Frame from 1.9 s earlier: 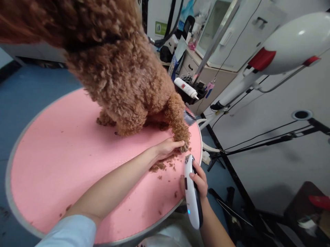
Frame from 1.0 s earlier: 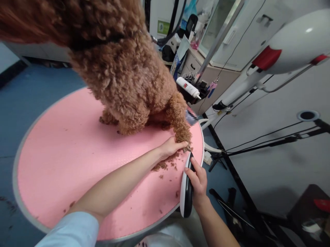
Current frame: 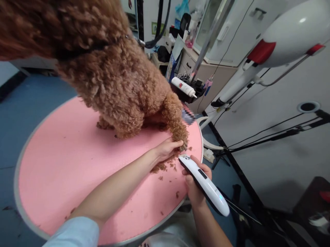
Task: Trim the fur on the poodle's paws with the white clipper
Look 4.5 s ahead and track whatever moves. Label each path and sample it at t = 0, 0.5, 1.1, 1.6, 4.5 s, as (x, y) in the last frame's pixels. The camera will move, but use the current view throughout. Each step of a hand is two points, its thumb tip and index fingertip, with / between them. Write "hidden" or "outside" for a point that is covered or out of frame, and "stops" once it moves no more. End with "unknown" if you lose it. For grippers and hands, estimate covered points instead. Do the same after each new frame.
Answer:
white and black clipper: (204, 185) (204, 186) (208, 181) (209, 169) (235, 166)
brown poodle: (111, 79) (111, 80) (111, 80) (110, 79) (117, 93)
left hand: (185, 143)/(183, 142) (186, 142)/(183, 142) (186, 143)/(183, 143) (185, 144)/(181, 145) (168, 143)/(159, 152)
right hand: (189, 176)/(198, 167) (189, 175)/(199, 168) (195, 170)/(203, 164) (201, 164)/(202, 159) (229, 159)/(220, 157)

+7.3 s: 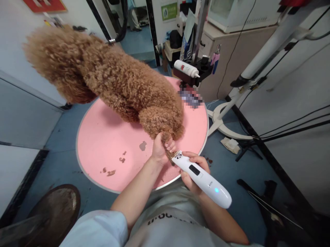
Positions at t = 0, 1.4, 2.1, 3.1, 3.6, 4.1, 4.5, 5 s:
white and black clipper: (202, 179) (207, 168) (209, 187) (182, 201) (208, 192) (203, 172) (204, 166) (203, 193)
brown poodle: (113, 79) (122, 82) (118, 79) (117, 78) (114, 76) (116, 79) (116, 78) (115, 75)
left hand: (164, 131)/(163, 145) (161, 130)/(163, 140) (161, 130)/(163, 139) (161, 132)/(164, 143) (160, 131)/(161, 140) stops
right hand: (184, 172)/(191, 163) (198, 172)/(197, 160) (197, 190)/(198, 171) (167, 197)/(182, 179) (191, 186)/(199, 173) (192, 175)/(195, 163) (202, 172)/(197, 160) (185, 193)/(189, 178)

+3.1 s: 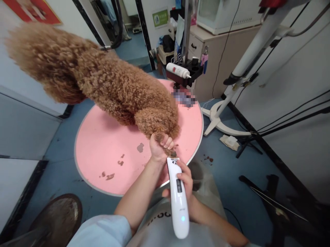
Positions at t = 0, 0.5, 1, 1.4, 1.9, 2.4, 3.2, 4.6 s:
white and black clipper: (178, 196) (203, 185) (198, 167) (198, 161) (198, 187) (198, 176) (206, 185) (202, 174)
right hand: (164, 194)/(178, 175) (186, 181)/(194, 168) (187, 170)/(190, 159) (196, 167)/(192, 156) (181, 188)/(184, 173) (182, 184)/(179, 168) (188, 182)/(192, 169) (193, 180)/(195, 163)

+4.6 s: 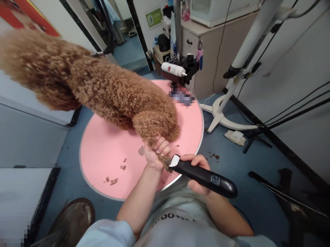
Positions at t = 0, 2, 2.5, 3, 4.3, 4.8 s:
white and black clipper: (203, 176) hidden (163, 186) (195, 205) (149, 171) (146, 170)
brown poodle: (102, 89) (115, 124) (107, 141) hidden (93, 139) (78, 141)
left hand: (154, 135)/(155, 142) (133, 172)/(119, 165) (147, 207)/(156, 188) unknown

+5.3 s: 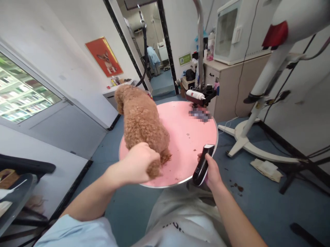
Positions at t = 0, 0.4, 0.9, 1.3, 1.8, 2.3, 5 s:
white and black clipper: (203, 165) (215, 169) (224, 163) (226, 173) (206, 153) (201, 145) (180, 169)
brown poodle: (143, 126) (145, 124) (140, 119) (135, 116) (132, 112) (127, 111) (123, 112)
left hand: (162, 175)/(153, 169) (172, 149)/(168, 150) (179, 132)/(190, 148) (174, 128)/(173, 140) (168, 123)/(166, 132) (165, 120)/(163, 130) (163, 118)/(164, 122)
right hand: (204, 152)/(201, 154) (246, 170)/(217, 163) (227, 159)/(220, 160) (208, 168)/(217, 160) (191, 153)/(199, 144) (196, 147)/(199, 139) (176, 162)/(174, 163)

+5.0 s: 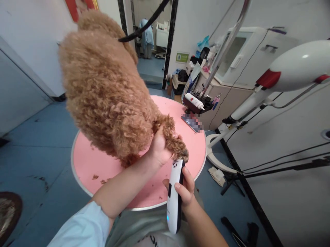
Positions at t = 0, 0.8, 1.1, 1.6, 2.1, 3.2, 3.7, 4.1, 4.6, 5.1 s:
white and black clipper: (175, 195) (205, 201) (217, 204) (207, 165) (210, 165) (210, 166) (161, 199) (149, 197) (187, 168) (184, 159)
brown poodle: (108, 96) (106, 93) (107, 92) (104, 90) (108, 93) (106, 92) (112, 96) (111, 96) (110, 91) (111, 91)
left hand: (166, 122)/(170, 131) (164, 126)/(164, 136) (162, 125)/(163, 133) (164, 125)/(164, 131) (168, 126)/(165, 132) (163, 129)/(158, 138) (171, 163)/(168, 165) (149, 136)/(150, 150) (136, 136)/(143, 150) (137, 139)/(150, 145)
right hand: (168, 182)/(171, 187) (187, 194)/(200, 178) (193, 187)/(207, 180) (204, 168)/(199, 156) (203, 162)/(199, 155) (208, 164)/(195, 160) (161, 187)/(162, 186) (154, 187)/(154, 184) (182, 163)/(178, 160) (178, 156)/(174, 154)

